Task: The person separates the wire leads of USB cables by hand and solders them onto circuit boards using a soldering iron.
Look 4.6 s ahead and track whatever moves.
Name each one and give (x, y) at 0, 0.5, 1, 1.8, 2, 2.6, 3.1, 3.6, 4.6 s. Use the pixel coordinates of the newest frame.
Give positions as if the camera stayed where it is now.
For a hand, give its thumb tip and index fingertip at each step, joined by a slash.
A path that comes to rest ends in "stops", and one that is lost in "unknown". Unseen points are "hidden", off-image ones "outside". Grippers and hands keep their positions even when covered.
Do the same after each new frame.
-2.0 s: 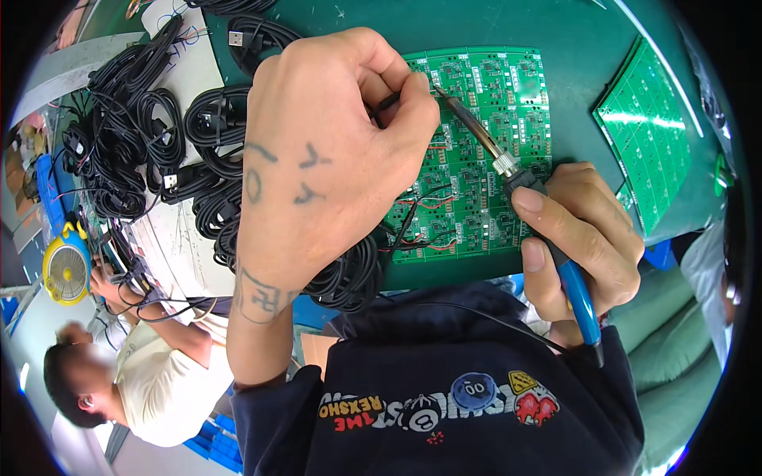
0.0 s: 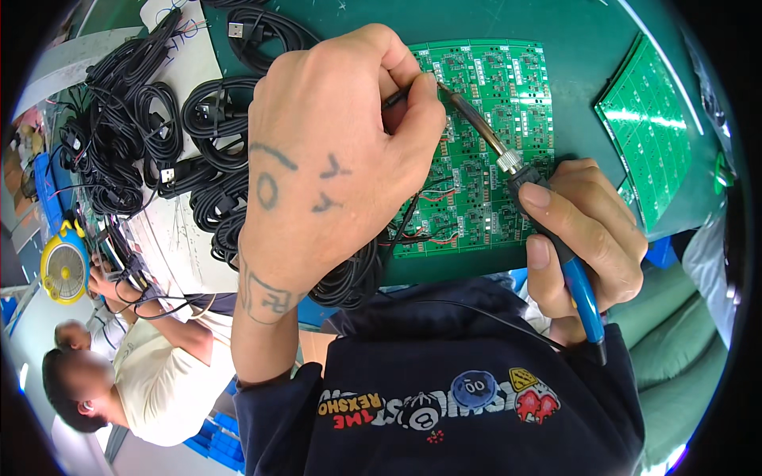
blue and black soldering iron: (531, 196) (554, 186) (572, 180) (588, 149) (585, 143) (528, 310) (392, 353) (420, 337) (421, 371)
coiled black USB cable: (394, 99) (397, 97) (346, 232) stops
coiled black USB cable: hidden hidden hidden (149, 171) (111, 242) (341, 343) (364, 364) (367, 356) (356, 355)
left hand: (413, 93)/(411, 105) (413, 97)/(409, 107) (294, 211)/(285, 185) (160, 178)/(154, 169) (99, 238)/(87, 229) (354, 361)/(341, 371) (375, 344)/(369, 345) (374, 342)/(369, 334) (374, 361)/(369, 334)
right hand: (527, 246)/(522, 192) (549, 240)/(553, 178) (568, 213)/(577, 158) (586, 159)/(589, 110) (583, 154)/(585, 105) (474, 324)/(494, 317) (366, 367)/(379, 384) (383, 358)/(422, 362) (377, 355)/(399, 396)

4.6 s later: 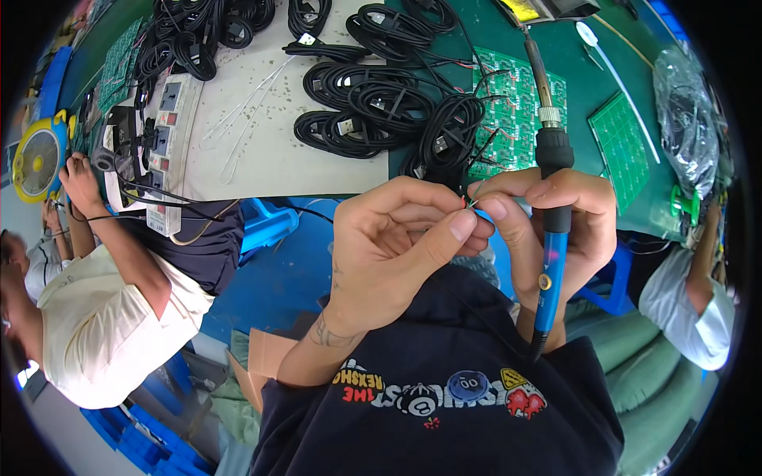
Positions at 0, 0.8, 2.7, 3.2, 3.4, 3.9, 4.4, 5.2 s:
blue and black soldering iron: (554, 161) (567, 195) (303, 199) (300, 202) (325, 191) (504, 192) (605, 184) (587, 164)
coiled black USB cable: (462, 212) (456, 202) (263, 237) (263, 239) (262, 239) (411, 243) (487, 216) (415, 103)
left hand: (467, 231)/(467, 202) (457, 215)/(456, 194) (273, 217)/(272, 214) (272, 218)/(272, 214) (274, 220)/(275, 215) (447, 240)/(442, 226) (517, 215)/(523, 206) (505, 80)/(504, 88)
right hand: (487, 204)/(537, 196) (472, 220)/(498, 238) (314, 223)/(287, 204) (314, 224)/(283, 213) (330, 220)/(304, 199) (451, 226)/(470, 208) (552, 202)/(580, 200) (577, 178)/(590, 153)

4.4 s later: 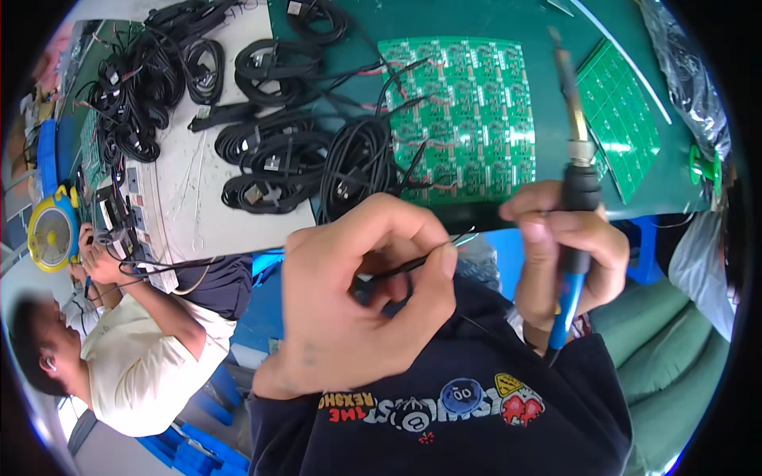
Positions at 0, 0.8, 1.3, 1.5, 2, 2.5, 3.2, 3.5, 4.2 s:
blue and black soldering iron: (580, 196) (562, 157) (536, 147) (528, 142) (524, 143) (541, 150) (534, 148) (529, 146) (544, 152)
coiled black USB cable: (393, 276) (309, 149) (313, 144) (308, 148) (305, 138) (303, 136) (309, 154) (310, 147) (307, 136)
left hand: (443, 261)/(439, 257) (434, 69)/(438, 78) (431, 75)/(436, 83) (432, 73)/(429, 83) (449, 72)/(437, 86) (449, 72)/(441, 86) (446, 68)/(444, 77) stops
right hand: (503, 228)/(535, 230) (551, 178)/(566, 142) (524, 171)/(533, 132) (519, 170)/(526, 131) (516, 167)/(521, 127) (531, 170)/(538, 129) (524, 168)/(531, 128) (523, 172)/(526, 131) (534, 175)/(538, 137)

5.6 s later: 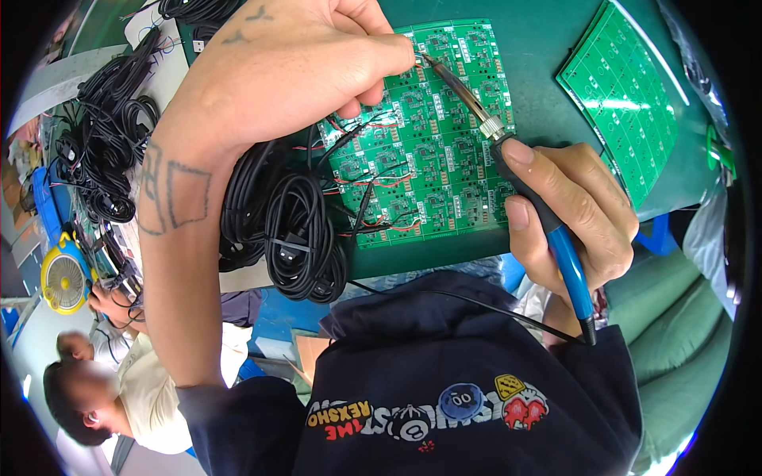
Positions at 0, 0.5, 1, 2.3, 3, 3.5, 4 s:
blue and black soldering iron: hidden (526, 166) hidden (527, 172) (573, 161) (575, 148) (573, 146)
coiled black USB cable: (245, 200) (245, 200) (244, 203) (248, 203) (274, 191) stops
left hand: (386, 65)/(389, 79) (388, 65)/(392, 79) (385, 69)/(391, 81) (389, 71)/(391, 80) (359, 356)/(359, 317) outside outside/(191, 475)

